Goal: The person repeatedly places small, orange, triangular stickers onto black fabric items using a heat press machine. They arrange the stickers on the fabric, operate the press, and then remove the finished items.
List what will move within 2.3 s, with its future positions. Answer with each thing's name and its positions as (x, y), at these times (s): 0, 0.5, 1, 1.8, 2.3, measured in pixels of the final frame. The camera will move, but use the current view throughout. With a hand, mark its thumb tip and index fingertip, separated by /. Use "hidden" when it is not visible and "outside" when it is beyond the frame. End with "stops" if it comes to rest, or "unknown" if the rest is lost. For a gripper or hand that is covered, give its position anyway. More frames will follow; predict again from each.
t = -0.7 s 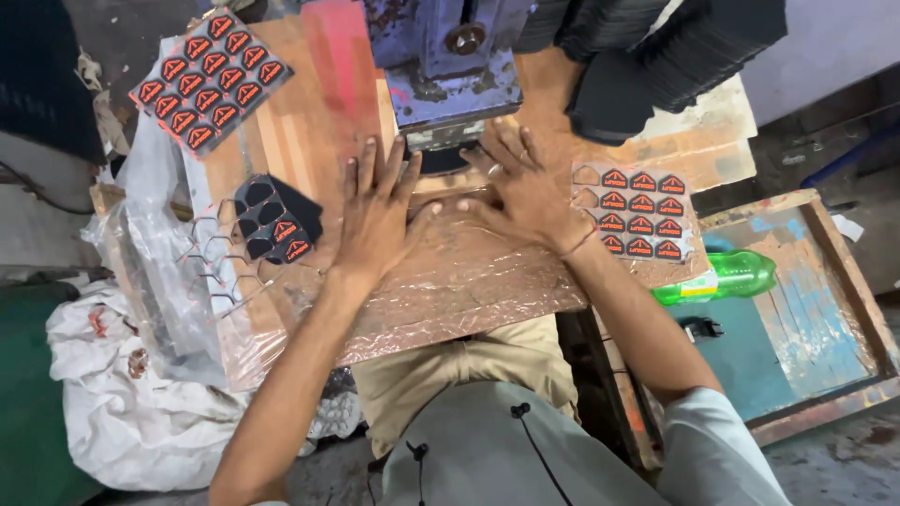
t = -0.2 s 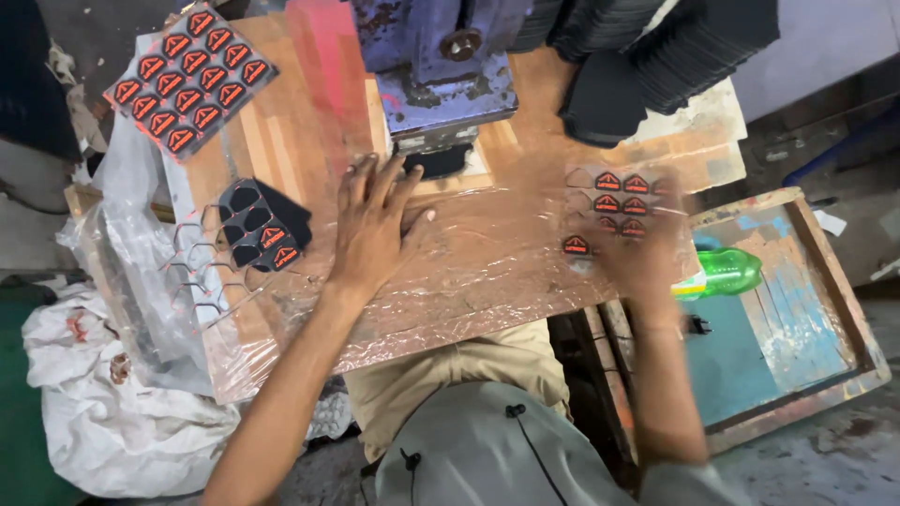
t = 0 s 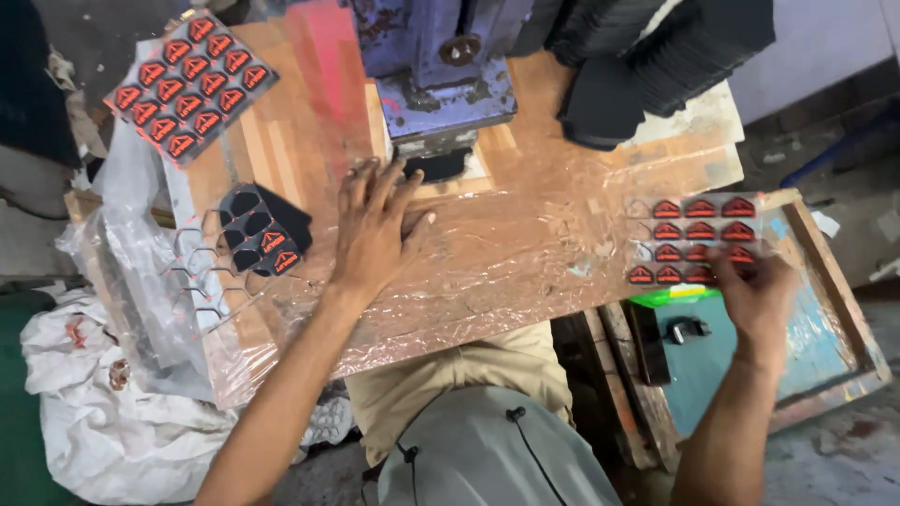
clear sheet of about thirteen orange stickers: (693, 240) (473, 154) (514, 104) (513, 101) (506, 113)
black fabric pieces with mostly used sticker sheet: (262, 232) (262, 232) (262, 232) (262, 232) (358, 270)
left hand: (430, 213)/(414, 170) (422, 220)/(413, 174) (428, 214)/(413, 169) (429, 212)/(416, 167) (361, 259)/(334, 227)
right hand: (702, 255)/(708, 250) (511, 155)/(514, 120) (509, 121)/(508, 103) (510, 118)/(511, 109) (505, 248)/(499, 227)

